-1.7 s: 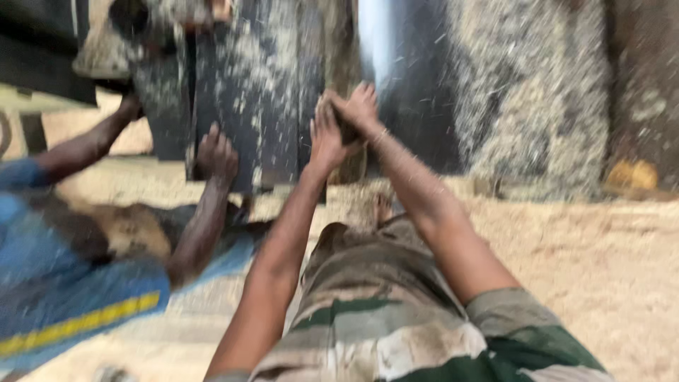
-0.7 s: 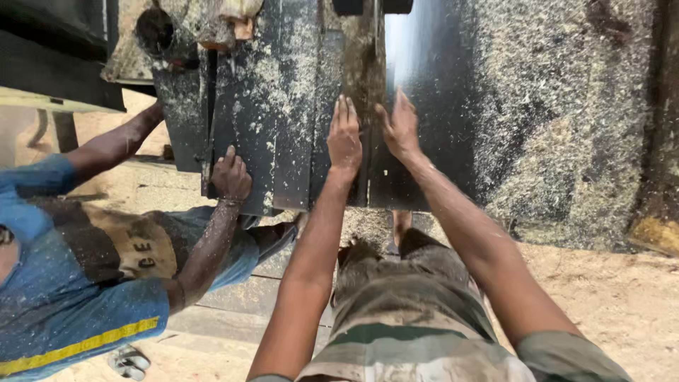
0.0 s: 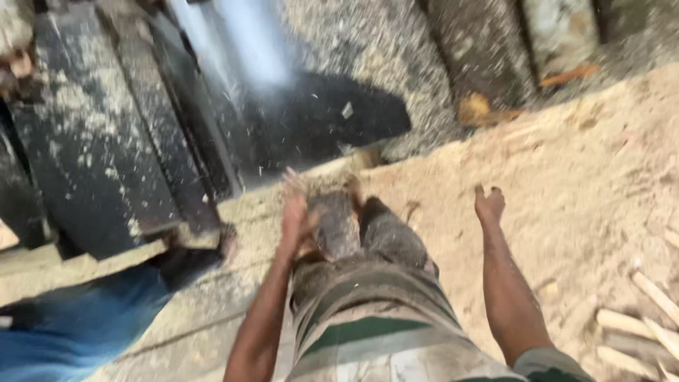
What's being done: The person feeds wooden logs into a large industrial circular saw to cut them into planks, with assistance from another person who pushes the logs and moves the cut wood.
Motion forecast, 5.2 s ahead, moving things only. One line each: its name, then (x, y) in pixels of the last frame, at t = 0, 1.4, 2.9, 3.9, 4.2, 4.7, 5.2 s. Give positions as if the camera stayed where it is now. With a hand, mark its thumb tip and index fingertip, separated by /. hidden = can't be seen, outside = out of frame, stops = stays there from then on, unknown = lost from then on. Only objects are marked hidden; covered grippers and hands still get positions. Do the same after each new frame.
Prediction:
dark mossy log: (477, 48) (335, 108) (249, 215) (246, 218) (230, 202) (206, 153) (191, 111)
left hand: (320, 204)/(302, 179) (332, 242)/(281, 227) (315, 315)/(309, 290) (314, 333)/(296, 306) (310, 309)/(285, 288) (275, 245)/(271, 233) (279, 199)/(234, 207)
right hand: (473, 179)/(493, 180) (330, 217)/(323, 218) (311, 284)/(314, 269) (313, 306)/(321, 285) (294, 293)/(307, 267) (267, 223)/(281, 206) (244, 174)/(257, 156)

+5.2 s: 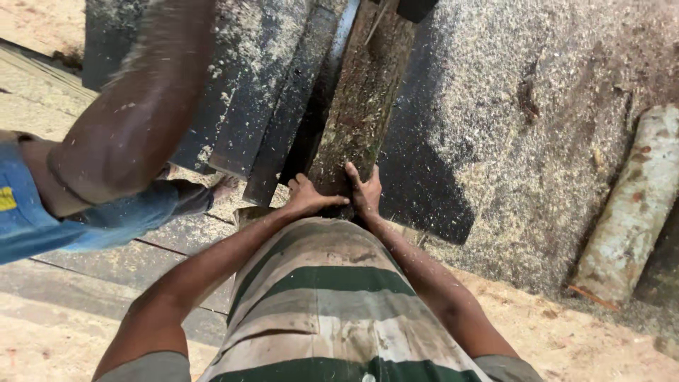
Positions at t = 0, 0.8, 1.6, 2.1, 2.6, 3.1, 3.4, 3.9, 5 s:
dark mossy log: (363, 95) (385, 58) (408, 51) (434, 35) (437, 139) (353, 220) (326, 228) (336, 203) (383, 112)
left hand: (345, 205)/(297, 178) (388, 109)/(342, 99) (258, 271)/(247, 270) (239, 330)/(236, 331) (300, 250)/(285, 238) (316, 354)/(303, 296) outside/(269, 320) (301, 339)/(288, 291) (379, 174)/(342, 133)
right hand: (349, 167)/(361, 161) (398, 76)/(397, 79) (447, 39)/(451, 46) (435, 173)/(443, 161) (425, 148)/(464, 135) (323, 286)/(371, 260) (305, 314)/(336, 293) (314, 273)/(344, 253) (393, 103)/(407, 96)

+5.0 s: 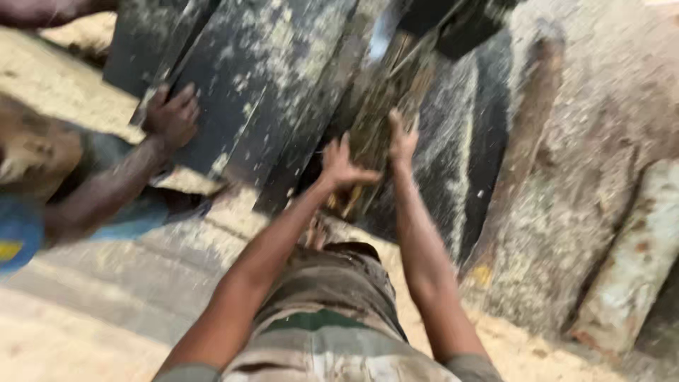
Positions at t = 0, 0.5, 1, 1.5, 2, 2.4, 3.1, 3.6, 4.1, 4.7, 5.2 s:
dark mossy log: (384, 117) (402, 82) (410, 70) (422, 47) (422, 47) (420, 128) (315, 195) (331, 175) (405, 115) (400, 88) (399, 77)
left hand: (377, 177)/(343, 133) (381, 163)/(348, 134) (405, 113)/(362, 89) (271, 205)/(275, 202) (275, 225)/(234, 225) (280, 272)/(267, 268) (247, 275)/(275, 280) (260, 235)/(272, 251) (367, 236)/(338, 183) (347, 205)/(340, 162) (351, 148)/(364, 115)
right hand: (395, 108)/(410, 101) (387, 156)/(400, 144) (424, 98)/(433, 92) (409, 90)/(415, 87) (319, 153)/(327, 131) (413, 126)/(470, 111) (268, 248)/(332, 229) (284, 239)/(350, 219) (350, 153)/(407, 150) (331, 152)/(383, 154) (353, 102)/(402, 109)

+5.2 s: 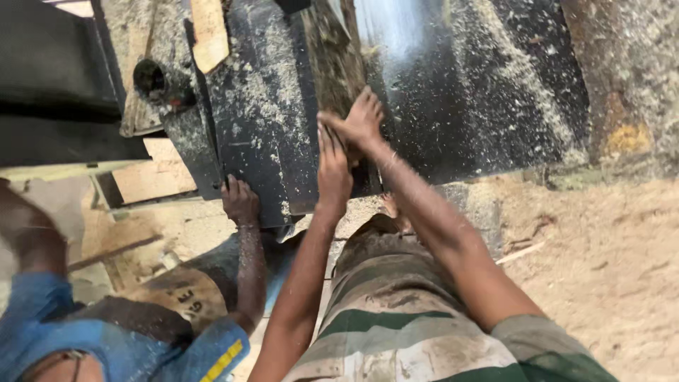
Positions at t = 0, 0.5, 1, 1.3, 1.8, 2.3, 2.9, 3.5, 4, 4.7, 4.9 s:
dark mossy log: (337, 69) (300, 43) hidden hidden hidden hidden hidden hidden hidden hidden hidden
thin brown bark slab: (605, 58) (605, 58) (564, 66) (459, 183) (338, 290) (331, 180) (318, 139) (317, 121) (277, 90) hidden hidden
pale gray-green log: (545, 243) (545, 243) (545, 243) (545, 243) (545, 243) (545, 243) (545, 243) (545, 243) (545, 243) outside outside
left hand: (344, 157)/(328, 126) (320, 102)/(290, 83) (375, 248)/(369, 236) (395, 245)/(389, 235) (385, 343)/(390, 337) (365, 235)/(368, 236) (348, 223)/(361, 226) (320, 212)/(329, 214) (412, 199)/(407, 198) (659, 79)/(608, 92) (552, 183)/(491, 169)
right hand: (319, 118)/(371, 86) (458, 138)/(470, 121) (510, 112)/(560, 75) (417, 179)/(466, 143) (378, 312)/(395, 275) (361, 197)/(374, 164) (381, 202)/(369, 182) (463, 256)/(467, 239) outside (676, 111)/(613, 112) (591, 191)/(532, 203)

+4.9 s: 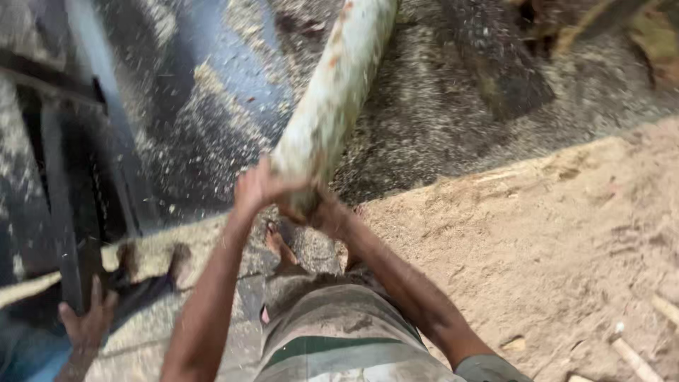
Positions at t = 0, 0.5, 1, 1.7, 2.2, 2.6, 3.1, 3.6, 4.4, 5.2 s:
pale gray-green log: (337, 95) (253, 181) (166, 205) (180, 250) (149, 215) (126, 159) (67, 82) (83, 81) (28, 66) (41, 20)
left hand: (306, 179)/(269, 171) (254, 280)/(252, 280) (193, 284)/(205, 261) (236, 364)/(218, 323) (236, 327)/(219, 293) (231, 265)/(210, 241) (211, 166)/(187, 173) (205, 144)/(196, 167) (201, 101)/(220, 104) (218, 102)/(215, 108)
right hand: (322, 182)/(296, 197) (270, 316)/(285, 272) (224, 256)/(244, 224) (227, 339)/(259, 289) (212, 305)/(242, 259) (193, 249)/(223, 202) (152, 150)/(182, 110) (187, 123)/(222, 114) (174, 87)/(199, 78) outside

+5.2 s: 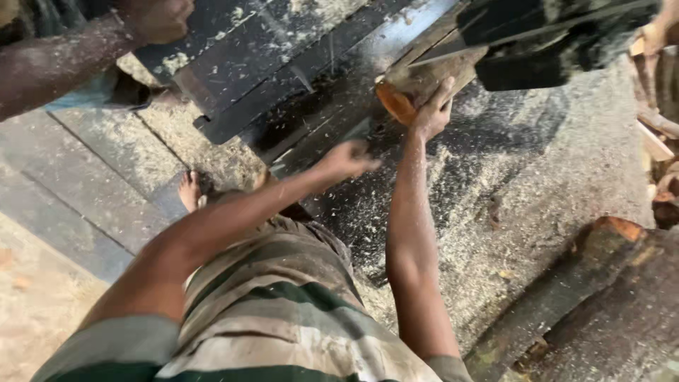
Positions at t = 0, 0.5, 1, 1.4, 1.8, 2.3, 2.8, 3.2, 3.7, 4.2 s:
pale gray-green log: (430, 76) (424, 82) (424, 82) (318, 192) (203, 256) (210, 230) (288, 161) (332, 139) (328, 139) (323, 123)
left hand: (376, 166)/(360, 147) (247, 197)/(246, 191) (205, 208)/(206, 199) (249, 245)/(246, 213) (158, 276)/(172, 266) (156, 252)/(175, 242) (218, 245)/(210, 198) (278, 204)/(270, 151) (285, 168)/(275, 140) (269, 132)/(273, 128)
right hand: (447, 84)/(448, 93) (407, 121)/(431, 119) (393, 279)/(401, 294) (324, 228)/(322, 223) (199, 288)/(234, 281) (197, 264)/(233, 253) (239, 215)/(276, 217) (299, 170)/(322, 169) (300, 172)/(325, 173) (294, 159)/(323, 166)

